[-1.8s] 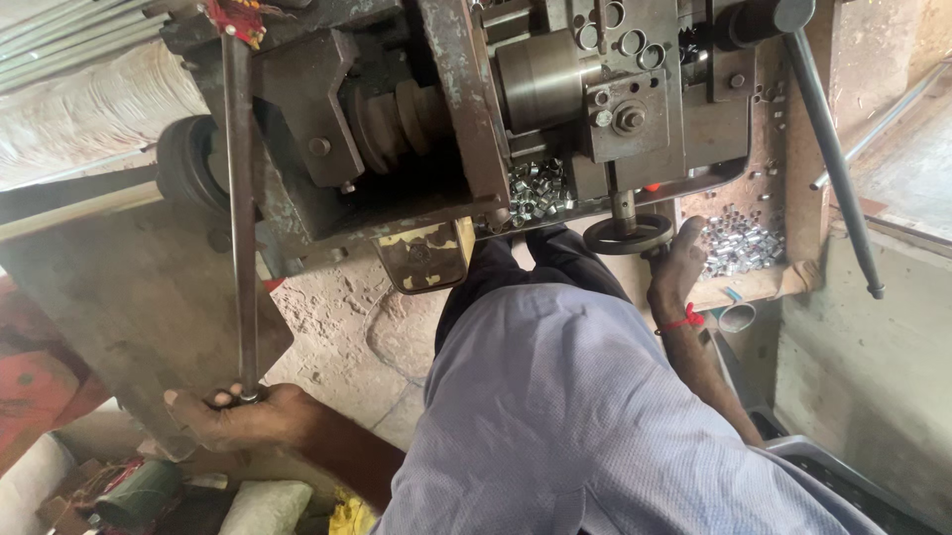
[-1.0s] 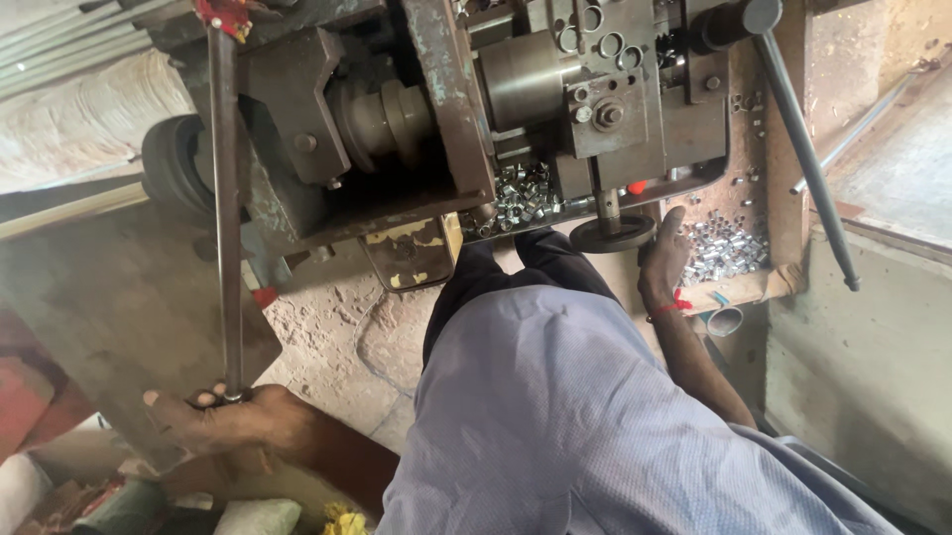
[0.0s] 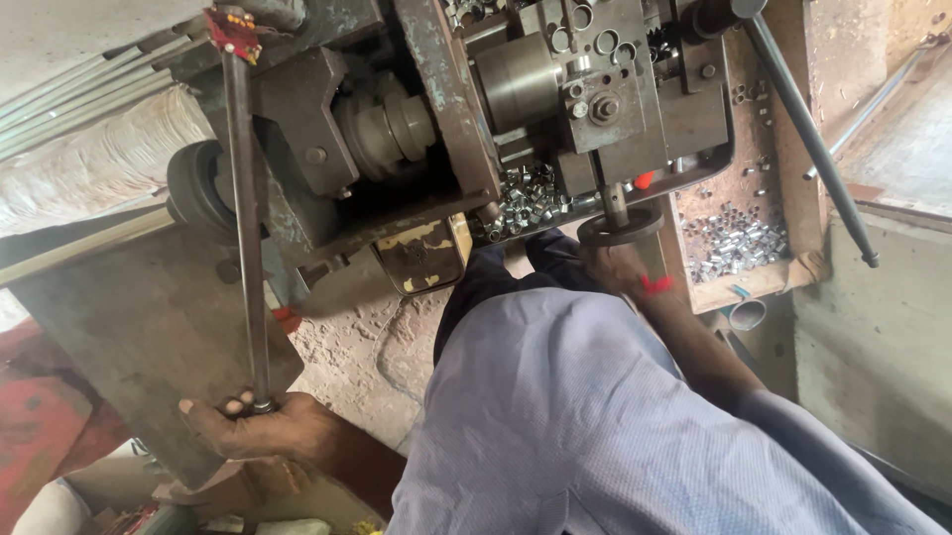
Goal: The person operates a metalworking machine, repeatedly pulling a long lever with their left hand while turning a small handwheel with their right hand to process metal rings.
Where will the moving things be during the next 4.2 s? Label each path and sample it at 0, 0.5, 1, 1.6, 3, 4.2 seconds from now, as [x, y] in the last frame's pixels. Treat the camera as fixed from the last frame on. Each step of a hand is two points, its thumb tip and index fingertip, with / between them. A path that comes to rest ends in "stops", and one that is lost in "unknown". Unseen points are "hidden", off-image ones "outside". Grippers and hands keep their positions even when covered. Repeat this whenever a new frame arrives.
left hand: [192, 407]/[202, 404] [182, 419]/[201, 411] [189, 416]/[189, 408] [183, 410]/[185, 397] [237, 390]/[198, 395] [185, 408]/[188, 398]
right hand: [580, 234]/[582, 244] [564, 245]/[572, 246] [590, 241]/[582, 251] [698, 192]/[660, 242] [588, 247]/[598, 253] [692, 197]/[645, 237]

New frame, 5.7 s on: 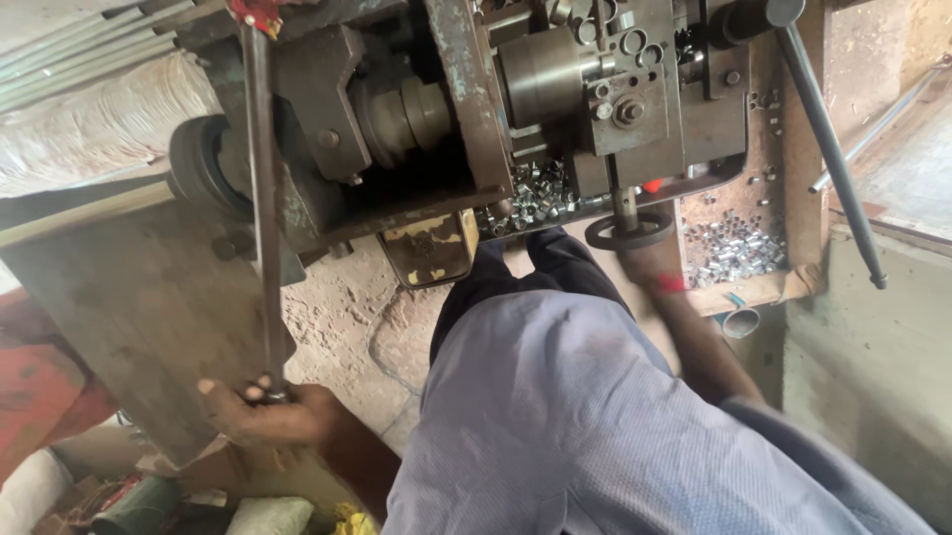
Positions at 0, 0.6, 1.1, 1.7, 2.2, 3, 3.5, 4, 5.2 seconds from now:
long metal lever with red cloth: [265, 208] [250, 208] stops
left hand: [228, 403]/[195, 400] [176, 387]/[181, 378] [176, 387]/[191, 382] [176, 390]/[186, 379] [176, 391]/[185, 377] [224, 383]/[188, 389] [175, 391]/[175, 381] [175, 392]/[184, 381] [183, 391]/[180, 381]
right hand: [601, 238]/[596, 219] [619, 235]/[611, 220] [688, 205]/[647, 227] [703, 198]/[660, 245] [595, 235]/[601, 236] [604, 233]/[607, 227] [593, 242]/[594, 247] [695, 204]/[652, 246] [619, 242]/[607, 251]

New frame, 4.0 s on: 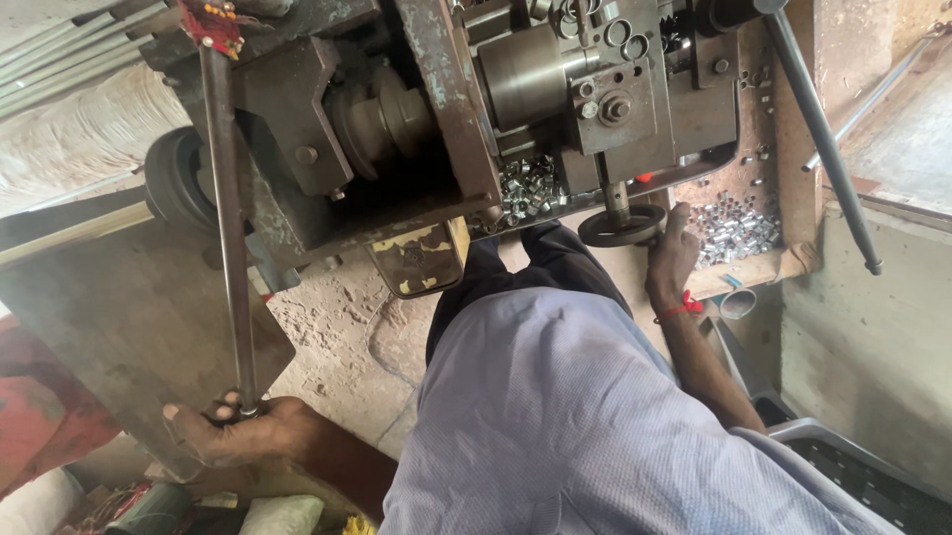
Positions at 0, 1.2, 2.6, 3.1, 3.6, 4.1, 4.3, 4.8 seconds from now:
left hand: [172, 412]/[180, 400] [180, 411]/[177, 400] [173, 408]/[184, 400] [169, 412]/[187, 406] [177, 409]/[190, 401] [238, 398]/[202, 413] [166, 416]/[194, 402] [199, 411]/[185, 396]
right hand: [688, 193]/[645, 236] [612, 234]/[601, 244] [699, 188]/[655, 228] [702, 185]/[662, 237] [638, 234]/[638, 235] [607, 218]/[610, 201] [597, 240]/[604, 217] [640, 217]/[620, 233]

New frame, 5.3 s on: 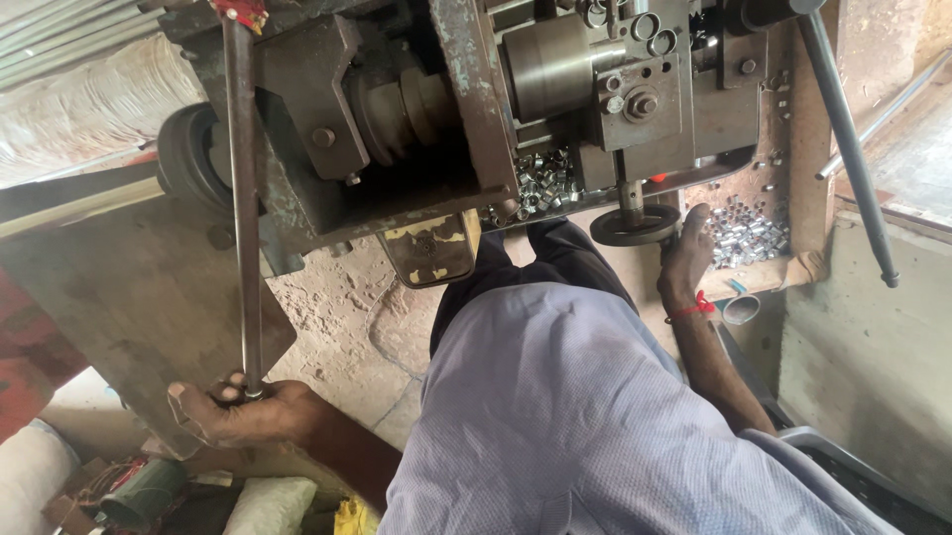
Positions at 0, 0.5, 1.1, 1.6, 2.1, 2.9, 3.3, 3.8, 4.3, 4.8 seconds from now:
left hand: [177, 392]/[190, 383] [218, 383]/[190, 381] [183, 393]/[186, 381] [174, 405]/[179, 379] [222, 378]/[177, 378] [186, 394]/[190, 380] [181, 393]/[189, 376] [203, 401]/[178, 397] [223, 380]/[183, 381] [184, 397]/[195, 380]
right hand: [715, 193]/[671, 238] [711, 190]/[668, 241] [602, 247]/[608, 256] [596, 236]/[593, 227] [626, 228]/[615, 239] [709, 183]/[670, 236] [580, 228]/[595, 225] [610, 222]/[617, 221] [639, 229]/[626, 226] [696, 205]/[653, 237]

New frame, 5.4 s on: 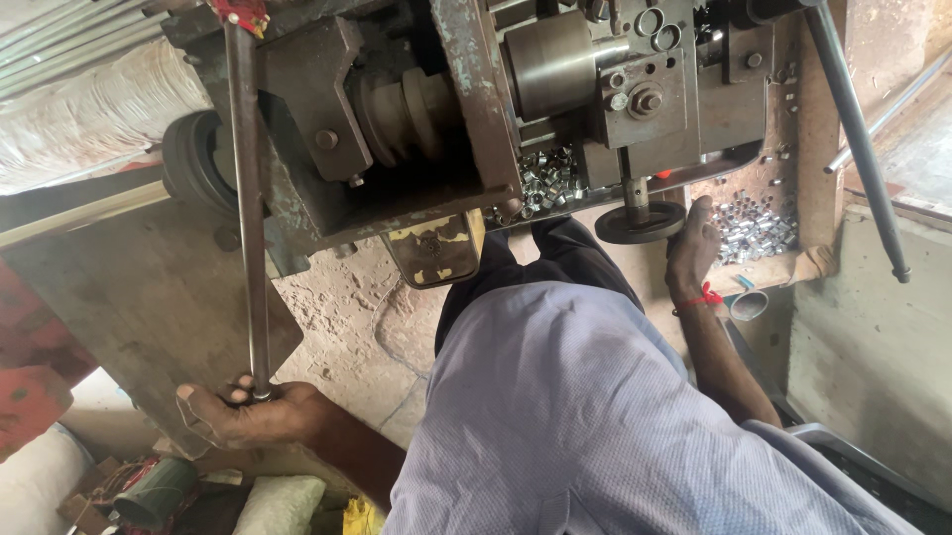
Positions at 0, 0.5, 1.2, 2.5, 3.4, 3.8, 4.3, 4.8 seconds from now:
left hand: [186, 393]/[195, 381] [200, 399]/[199, 378] [236, 383]/[192, 391] [228, 383]/[194, 383] [188, 394]/[194, 380] [224, 381]/[185, 389] [202, 401]/[192, 380] [207, 397]/[191, 381]
right hand: [713, 181]/[673, 235] [599, 223]/[600, 220] [611, 218]/[606, 204] [718, 184]/[663, 212] [599, 247]/[594, 248] [604, 222]/[606, 212] [607, 235]/[600, 239] [716, 192]/[666, 226]

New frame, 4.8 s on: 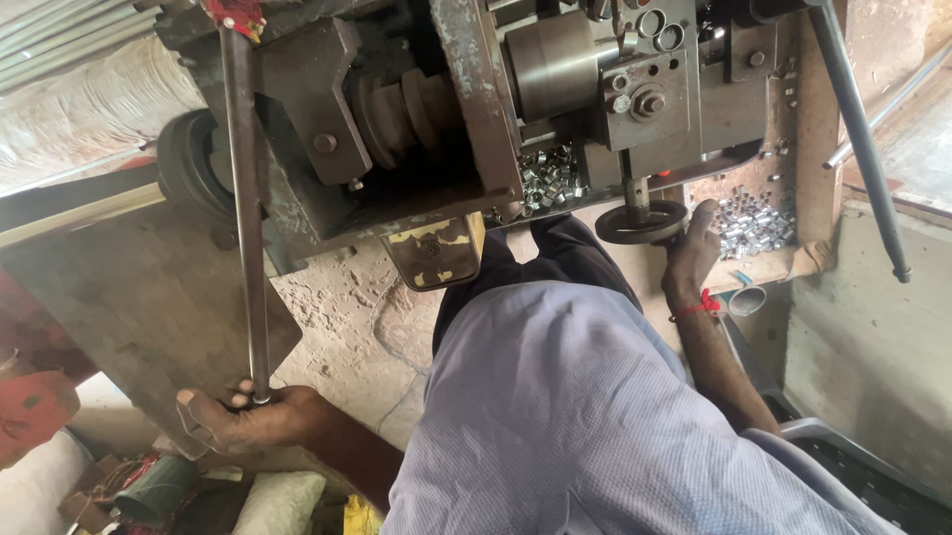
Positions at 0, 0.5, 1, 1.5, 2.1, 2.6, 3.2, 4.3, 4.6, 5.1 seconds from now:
left hand: [207, 399]/[191, 383] [188, 399]/[195, 384] [211, 393]/[193, 381] [246, 391]/[211, 401] [184, 400]/[191, 388] [184, 400]/[189, 391] [183, 401]/[192, 388] [228, 384]/[192, 394] [189, 403]/[210, 391] [190, 397]/[216, 386]
right hand: [717, 191]/[666, 224] [727, 180]/[675, 230] [640, 215]/[633, 219] [624, 214]/[619, 198] [600, 236]/[602, 245] [721, 188]/[671, 231] [672, 203]/[643, 224] [617, 238]/[605, 236] [609, 235]/[606, 236] [718, 188]/[663, 210]

